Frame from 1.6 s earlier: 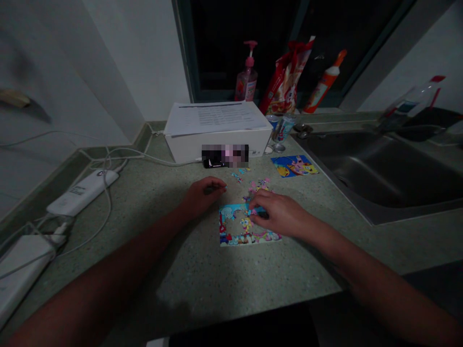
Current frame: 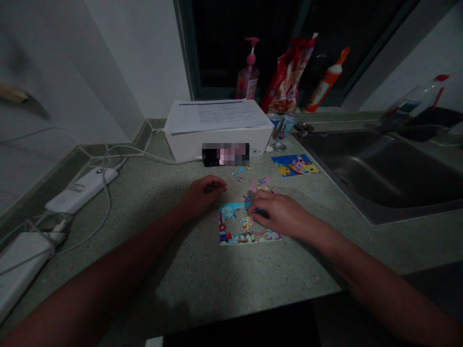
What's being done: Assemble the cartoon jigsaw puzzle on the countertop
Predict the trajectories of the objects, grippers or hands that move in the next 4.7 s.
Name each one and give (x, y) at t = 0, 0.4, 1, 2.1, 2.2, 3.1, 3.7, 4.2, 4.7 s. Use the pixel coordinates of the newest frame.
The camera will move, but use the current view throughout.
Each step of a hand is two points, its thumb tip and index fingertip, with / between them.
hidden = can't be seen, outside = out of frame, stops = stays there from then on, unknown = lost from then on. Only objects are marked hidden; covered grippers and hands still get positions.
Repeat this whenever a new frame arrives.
left hand: (223, 190)/(224, 187) (223, 190)/(224, 187) (211, 183)/(211, 184) (211, 186)/(212, 187) (211, 186)/(211, 187) (213, 189)/(213, 190) (212, 189)/(213, 191) (212, 190)/(214, 192) (211, 187)/(213, 189)
right hand: (254, 212)/(251, 216) (254, 212)/(251, 216) (258, 200)/(252, 201) (254, 213)/(251, 214) (255, 212)/(251, 214) (256, 207)/(252, 209) (260, 200)/(253, 201) (265, 190)/(258, 189) (265, 192)/(257, 189)

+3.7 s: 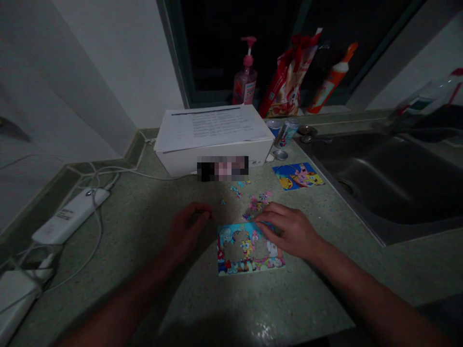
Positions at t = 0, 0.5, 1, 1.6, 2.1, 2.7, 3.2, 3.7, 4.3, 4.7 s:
teal patterned jigsaw piece: (223, 201) (223, 201) (223, 201) (223, 201) (221, 202) (222, 202) (220, 202) (220, 203) (226, 214) (227, 234)
left hand: (209, 213)/(211, 213) (209, 214)/(212, 215) (207, 210)/(210, 211) (204, 208)/(207, 208) (219, 205)/(220, 199) (219, 202)/(220, 199) (218, 206)/(219, 201) (217, 207)/(220, 205) (221, 215)/(222, 213) (220, 233)/(220, 233)
right hand: (261, 224)/(254, 224) (266, 213)/(258, 210) (266, 214)/(258, 210) (270, 206)/(261, 204) (271, 192)/(264, 195) (265, 192)/(259, 194) (263, 196)/(256, 199) (261, 203)/(254, 204) (254, 216)/(246, 214) (237, 238)/(232, 233)

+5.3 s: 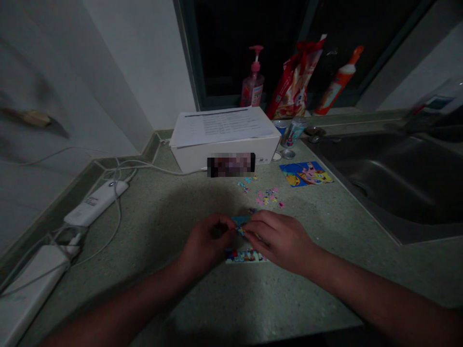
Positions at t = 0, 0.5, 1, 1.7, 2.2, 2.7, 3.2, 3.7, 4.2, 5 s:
left hand: (234, 232)/(234, 232) (233, 234)/(234, 233) (236, 233)/(234, 233) (226, 224)/(229, 222) (226, 225)/(230, 223) (225, 238)/(239, 238) (234, 248)/(239, 253) (202, 200)/(203, 195) stops
right hand: (247, 234)/(245, 232) (249, 236)/(245, 232) (247, 239)/(243, 229) (247, 241)/(243, 236) (245, 242)/(243, 237) (246, 240)/(244, 240) (247, 239)/(246, 243) (285, 182)/(279, 180) (277, 182)/(272, 181) (278, 183)/(272, 182)

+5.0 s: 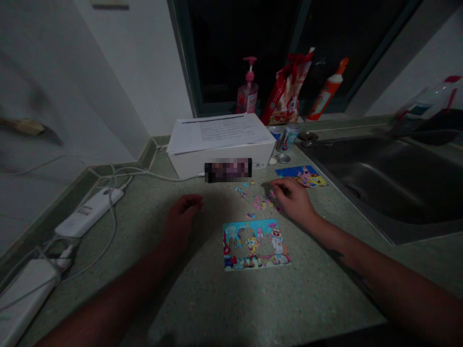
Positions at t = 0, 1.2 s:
right hand: (274, 187)/(269, 186) (259, 210)/(255, 211)

